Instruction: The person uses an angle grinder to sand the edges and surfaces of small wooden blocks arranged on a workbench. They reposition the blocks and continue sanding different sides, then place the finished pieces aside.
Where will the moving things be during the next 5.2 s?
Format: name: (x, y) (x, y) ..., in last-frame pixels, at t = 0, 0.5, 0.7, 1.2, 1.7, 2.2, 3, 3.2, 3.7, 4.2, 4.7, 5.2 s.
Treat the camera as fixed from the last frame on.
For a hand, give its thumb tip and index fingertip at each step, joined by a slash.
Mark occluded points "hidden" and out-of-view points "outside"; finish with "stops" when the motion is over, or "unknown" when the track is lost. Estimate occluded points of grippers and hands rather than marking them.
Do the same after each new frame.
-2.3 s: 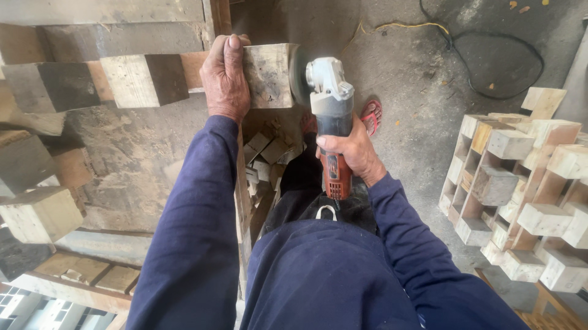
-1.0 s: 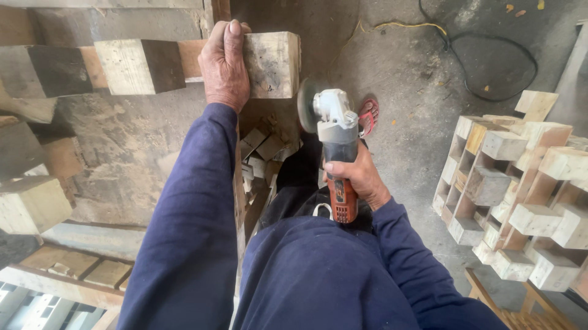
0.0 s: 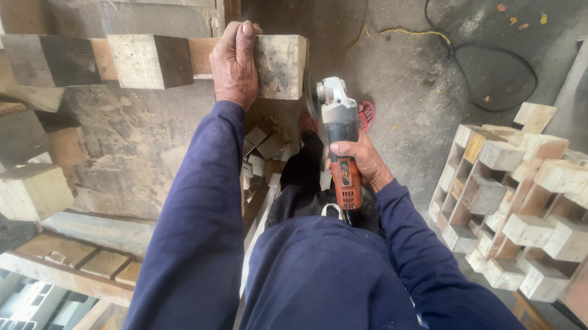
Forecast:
orange and grey angle grinder: (341, 136) (355, 141) (344, 145) (357, 140) (339, 124) (344, 122) (398, 110) (403, 108) (454, 108) (407, 127) (374, 158) (341, 148)
wooden plank with three blocks: (152, 61) (159, 54) (162, 52) (152, 57) (152, 58) (150, 61) (182, 93) (193, 116) (178, 116) (162, 121) (155, 89) (160, 88)
left hand: (248, 24)/(257, 37) (244, 22)/(257, 34) (245, 24)/(258, 35) (229, 40)/(218, 18) (187, 103)/(140, 30) (168, 103)/(150, 22) (190, 79)/(141, 70) (199, 102)/(164, 116) (160, 94)/(155, 117) (282, 175)/(253, 98) (276, 111)/(264, 38) (264, 27)/(259, 54)
right hand: (336, 147)/(331, 137) (349, 158)/(344, 139) (338, 162)/(334, 142) (344, 154)/(347, 131) (326, 132)/(331, 117) (331, 132)/(337, 113) (387, 119)/(382, 115) (395, 115)/(389, 109) (441, 114)/(434, 106) (398, 139)/(395, 131) (363, 168)/(367, 147) (332, 162)/(334, 140)

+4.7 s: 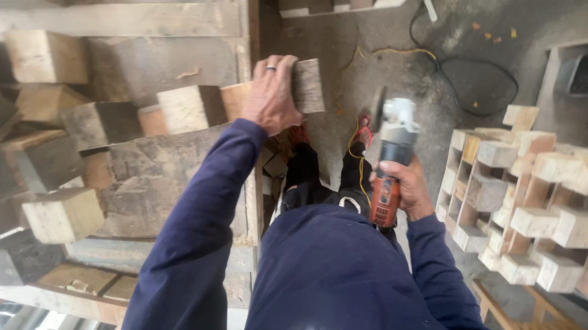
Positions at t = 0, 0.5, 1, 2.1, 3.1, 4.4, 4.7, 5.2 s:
orange and grey angle grinder: (394, 156) (364, 148) (363, 148) (363, 143) (363, 142) (371, 141) (368, 120) (374, 132)
left hand: (300, 121)/(289, 59) (290, 50)/(282, 74) (278, 49)/(280, 71) stops
right hand: (386, 165)/(385, 148) (359, 161)/(355, 143) (356, 156)/(352, 141) (358, 155)/(352, 137) (357, 149)/(351, 135) (367, 145)/(358, 134) (364, 127)/(357, 120) (369, 138)/(363, 134)

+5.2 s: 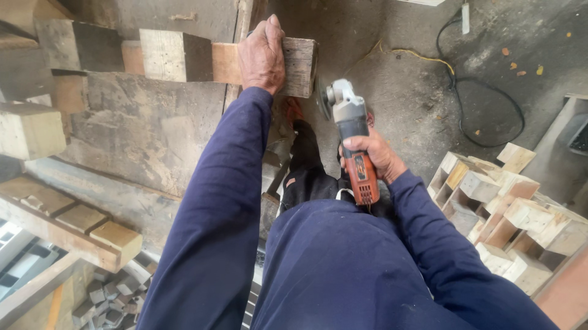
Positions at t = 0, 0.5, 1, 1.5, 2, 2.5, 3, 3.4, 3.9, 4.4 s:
orange and grey angle grinder: (353, 134) (351, 139) (350, 137) (348, 135) (348, 122) (347, 116) stops
right hand: (345, 139)/(343, 133) (343, 145)/(340, 134) (341, 149)/(342, 131) (336, 147)/(338, 127) (335, 133)/(340, 114) (330, 124)/(335, 105) (332, 119)/(335, 107) (333, 116)/(335, 108) (335, 116)/(338, 105) (340, 117)/(340, 109)

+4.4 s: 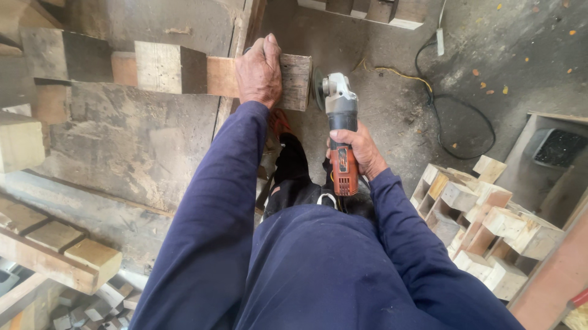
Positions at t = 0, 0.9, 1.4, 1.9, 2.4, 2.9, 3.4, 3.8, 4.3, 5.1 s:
orange and grey angle grinder: (342, 126) (340, 134) (341, 133) (345, 134) (342, 132) (340, 140) (333, 160) stops
wooden plank with three blocks: (172, 69) (174, 70) (183, 68) (184, 68) (183, 68) (181, 66) (182, 69) (186, 63) stops
right hand: (334, 131)/(333, 123) (332, 142)/(331, 129) (329, 138)/(330, 119) (329, 140)/(334, 119) (329, 135)/(331, 117) (329, 151)/(330, 134) (325, 170)/(327, 149) (320, 179)/(322, 157) (319, 169)/(322, 151) (321, 167)/(322, 152)

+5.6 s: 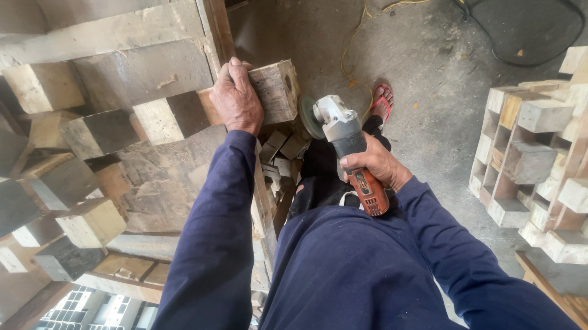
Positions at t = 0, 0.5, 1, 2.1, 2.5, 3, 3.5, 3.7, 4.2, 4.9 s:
orange and grey angle grinder: (348, 148) (349, 132) (346, 125) (340, 114) (339, 118) (342, 123) (346, 136) (347, 146) (350, 154) (347, 122)
right hand: (344, 160)/(340, 142) (346, 145)/(343, 129) (342, 135)/(338, 123) (334, 128)/(333, 112) (333, 135)/(333, 116) (331, 138)/(331, 112) (337, 151)/(339, 123) (338, 162)/(338, 134) (340, 169)/(341, 141) (342, 137)/(341, 118)

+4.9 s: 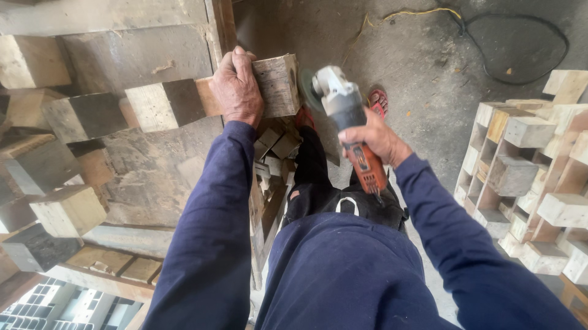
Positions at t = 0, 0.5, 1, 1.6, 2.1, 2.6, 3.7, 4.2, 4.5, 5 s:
orange and grey angle grinder: (348, 122) (350, 150) (343, 148) (344, 134) (347, 126) (350, 128) (354, 144) (343, 108) (357, 107) (350, 115)
right hand: (342, 136)/(341, 118) (344, 162)/(344, 140) (337, 164)/(338, 138) (334, 150)/(337, 126) (335, 137)/(336, 114) (343, 144)/(341, 124) (344, 161)/(344, 139) (337, 120)/(336, 109) (355, 119)/(349, 104) (344, 126)/(342, 114)

